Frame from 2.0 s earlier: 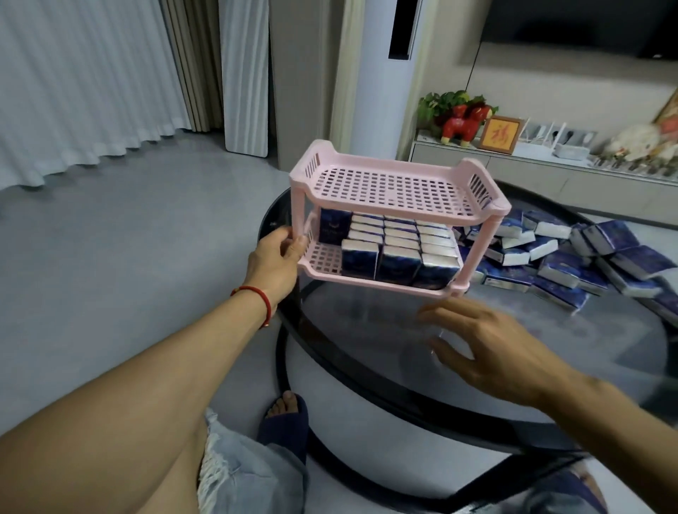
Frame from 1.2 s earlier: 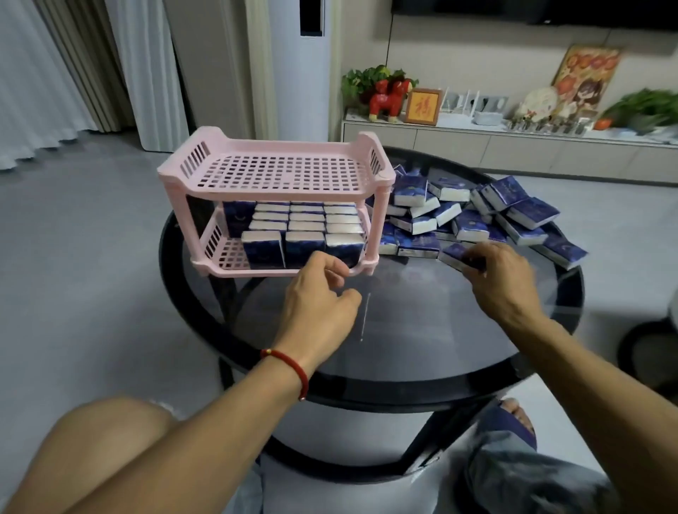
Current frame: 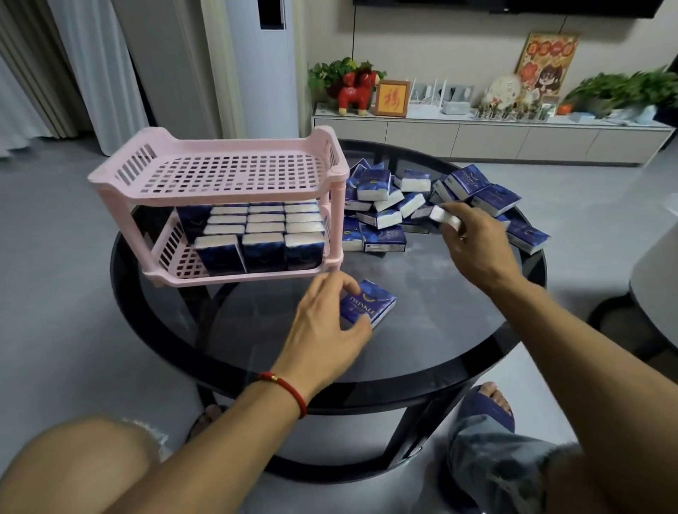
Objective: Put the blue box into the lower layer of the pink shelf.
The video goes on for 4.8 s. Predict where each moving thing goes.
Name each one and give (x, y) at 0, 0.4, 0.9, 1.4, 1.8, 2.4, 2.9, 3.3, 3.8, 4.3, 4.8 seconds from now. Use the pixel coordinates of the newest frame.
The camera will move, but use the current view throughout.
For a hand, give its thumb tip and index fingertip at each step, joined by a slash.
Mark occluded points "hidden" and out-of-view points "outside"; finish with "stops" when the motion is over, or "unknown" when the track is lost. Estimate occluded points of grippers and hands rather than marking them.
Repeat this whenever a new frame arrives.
pink two-tier shelf: (228, 209) (228, 209) (228, 209) (228, 209) (228, 209) (228, 209) (241, 201) (232, 196) (232, 196) (234, 196) (237, 197)
blue box: (368, 303) (364, 303) (324, 285) (305, 292) (300, 289) (294, 287) (183, 231) (156, 203) (159, 208) hidden hidden
blue box: (446, 217) (433, 264) (348, 315) (319, 314) (316, 312) (309, 312) (210, 262) (185, 230) (190, 234) stops
left hand: (366, 317)/(362, 293) (361, 319)/(355, 274) (344, 316)/(329, 265) (310, 324)/(309, 279) (235, 290)/(215, 231) (168, 270)/(130, 241) (150, 228)/(154, 235) (140, 221)/(147, 231) (142, 220)/(146, 229) (140, 223)/(145, 230) (143, 228)/(146, 233)
right hand: (445, 222)/(445, 207) (460, 244)/(439, 258) (356, 291)/(351, 268) (319, 315)/(316, 272) (318, 315)/(319, 275) (308, 324)/(311, 272) (207, 267)/(218, 230) (179, 228)/(190, 198) (184, 242)/(194, 200) (165, 250)/(188, 251) (168, 264)/(172, 253)

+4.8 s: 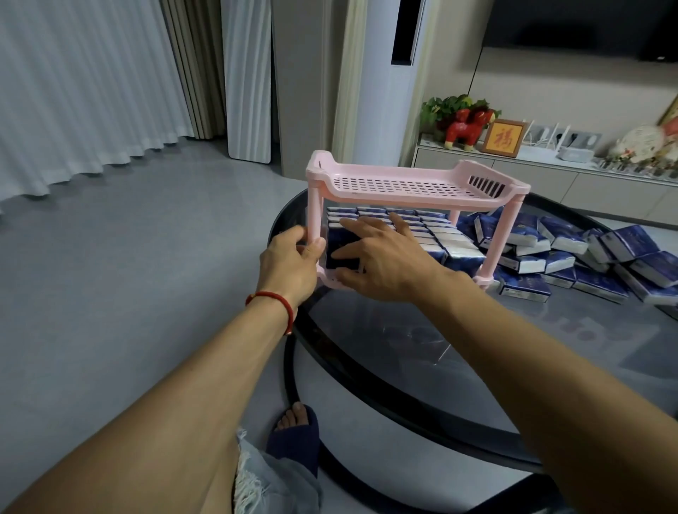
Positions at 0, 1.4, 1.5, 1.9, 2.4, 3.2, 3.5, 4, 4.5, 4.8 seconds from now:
blue box: (523, 286) (532, 324) (520, 322) (474, 319) (474, 322) (494, 328) (510, 329) (481, 321) (437, 286) (397, 260)
blue box: hidden hidden hidden hidden (520, 273) (555, 340) (523, 354) (478, 346) (427, 316) (387, 289)
left hand: (321, 233)/(321, 238) (511, 333)/(499, 323) (524, 323)/(494, 313) (472, 322)/(449, 295) (473, 322)/(450, 294) (482, 327)/(494, 289) (531, 353)/(521, 306) (477, 364)/(479, 309) (340, 270)/(320, 242) (327, 245)/(330, 242)
right hand: (335, 268)/(332, 258) (526, 347)/(537, 322) (513, 353)/(530, 329) (535, 297)/(530, 267) (524, 291)/(526, 269) (598, 319)/(566, 325) (549, 323)/(545, 333) (486, 352)/(485, 308) (439, 314)/(438, 284) (396, 285)/(401, 257)

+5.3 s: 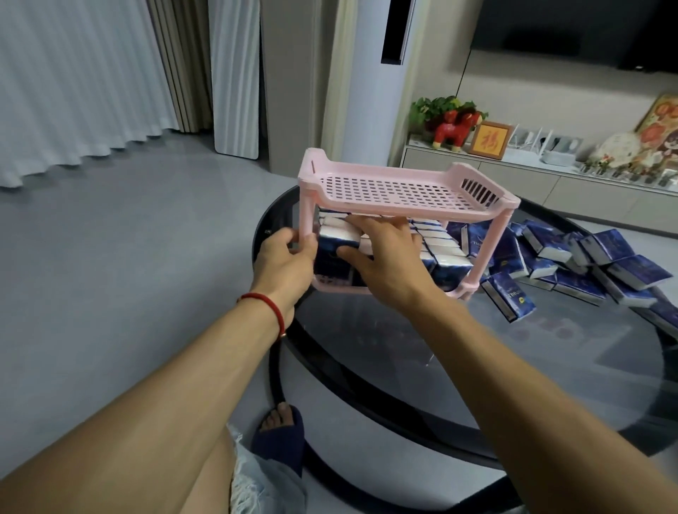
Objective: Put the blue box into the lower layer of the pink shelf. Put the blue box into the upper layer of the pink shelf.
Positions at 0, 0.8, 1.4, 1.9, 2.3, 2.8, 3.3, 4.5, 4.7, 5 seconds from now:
blue box: (338, 225) (335, 238) (335, 238) (335, 238) (335, 238) hidden hidden hidden hidden hidden
blue box: (337, 251) (334, 258) (335, 265) (335, 265) (335, 265) hidden hidden hidden hidden hidden
blue box: (509, 296) (509, 296) (515, 301) (521, 306) (448, 304) (335, 269) (331, 262) stops
left hand: (310, 230)/(315, 232) (305, 225)/(310, 226) (308, 237)/(314, 235) (312, 246)/(313, 239) (312, 254)/(309, 241) (312, 250)/(311, 241) (330, 248)/(318, 237) (348, 254)/(316, 242) (349, 258)/(302, 245) (402, 324)/(405, 285)
right hand: (342, 246)/(348, 216) (340, 273)/(337, 269) (469, 299)/(477, 297) (542, 303)/(519, 311) (464, 309)/(449, 314) (347, 271)/(343, 249) (353, 288)/(359, 246) (384, 315)/(380, 253) (404, 333)/(393, 278) (531, 362)/(519, 322)

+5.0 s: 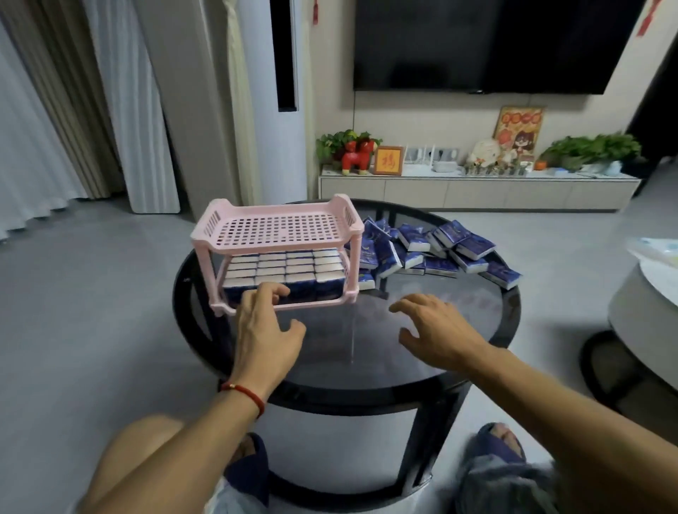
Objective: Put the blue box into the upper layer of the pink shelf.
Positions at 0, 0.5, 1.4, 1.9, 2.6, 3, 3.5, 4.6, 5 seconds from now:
blue box: (501, 276) (499, 274) (423, 298) (409, 291) (378, 298) (370, 281) (313, 185) stops
blue box: (475, 247) (475, 247) (502, 282) (434, 283) (380, 316) (372, 301) (317, 205) stops
blue box: (468, 261) (468, 261) (468, 261) (468, 261) (468, 261) (468, 261) (468, 261) (468, 261) (478, 274)
left hand: (295, 325)/(290, 294) (422, 303)/(434, 289) (417, 297)/(417, 286) (413, 293)/(413, 285) (388, 334)/(380, 292) (373, 308)/(371, 279) (315, 212)/(320, 182) (329, 214)/(318, 169) (335, 186)/(333, 167)
right hand: (399, 328)/(389, 302) (497, 286)/(509, 269) (503, 294)/(502, 283) (424, 302)/(441, 251) (385, 315)/(375, 282) (378, 299)/(375, 268) (375, 266)/(375, 248) (392, 280)/(386, 268) (461, 284)/(475, 272)

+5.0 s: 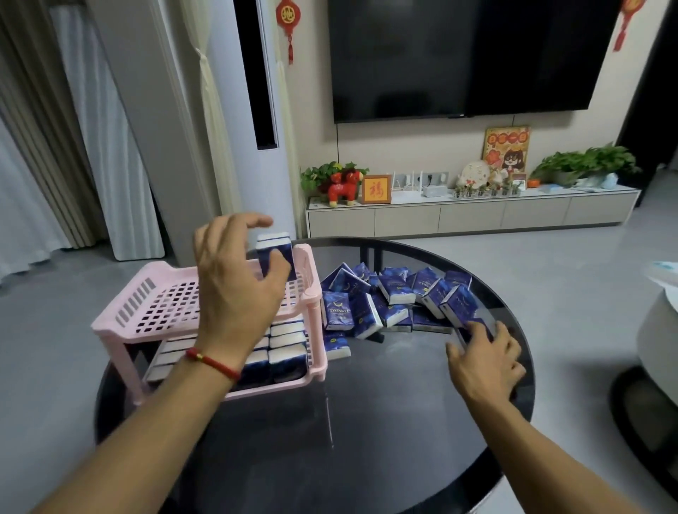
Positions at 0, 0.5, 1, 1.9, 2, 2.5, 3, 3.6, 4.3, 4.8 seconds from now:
blue box: (474, 335) (443, 351) (385, 371) (363, 377) (359, 383) (349, 367) (273, 226) (262, 250) (271, 248) (270, 250)
blue box: (460, 306) (460, 306) (461, 338) (364, 404) (360, 408) (348, 397) (272, 258) (267, 275) (273, 273) (274, 276)
left hand: (271, 250)/(267, 226) (430, 349)/(408, 336) (387, 374)/(385, 357) (368, 416)/(361, 371) (364, 424)/(359, 379) (356, 412)/(345, 350) (243, 329)/(233, 307) (246, 297)/(227, 263) (277, 300)/(265, 247) (267, 291)/(236, 229)
right hand: (455, 344)/(471, 327) (433, 377)/(456, 335) (449, 344)/(467, 327) (373, 401)/(368, 346) (367, 405)/(361, 360) (361, 395)/(356, 358) (290, 252)/(291, 229) (277, 271)/(276, 241) (295, 254)/(297, 220) (363, 333)/(357, 294)

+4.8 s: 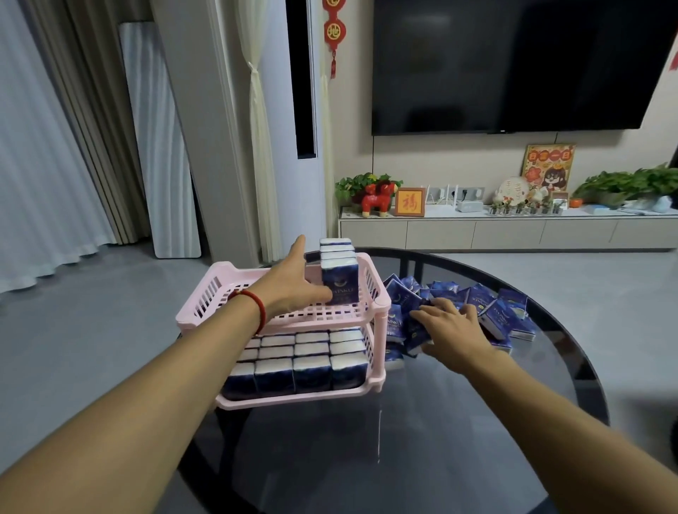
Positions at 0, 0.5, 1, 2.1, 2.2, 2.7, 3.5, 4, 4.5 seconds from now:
blue box: (417, 331) (454, 361) (416, 407) (413, 390) (418, 405) (416, 405) (345, 244) (341, 268) (342, 269)
blue box: (422, 342) (422, 342) (422, 342) (431, 442) (438, 451) (431, 454) (336, 281) (338, 296) (343, 295)
left hand: (333, 297)/(302, 235) (429, 384)/(423, 336) (423, 421)/(411, 393) (416, 431)/(417, 380) (418, 446)/(420, 396) (411, 451)/(414, 370) (316, 367)/(315, 317) (332, 315)/(308, 270) (353, 308)/(326, 258)
right hand: (417, 346)/(411, 306) (471, 336)/(463, 359) (440, 364)/(434, 339) (439, 428)/(429, 376) (430, 438)/(418, 378) (427, 438)/(417, 390) (352, 274)/(347, 244) (348, 293)/(342, 258) (390, 272)/(388, 249)

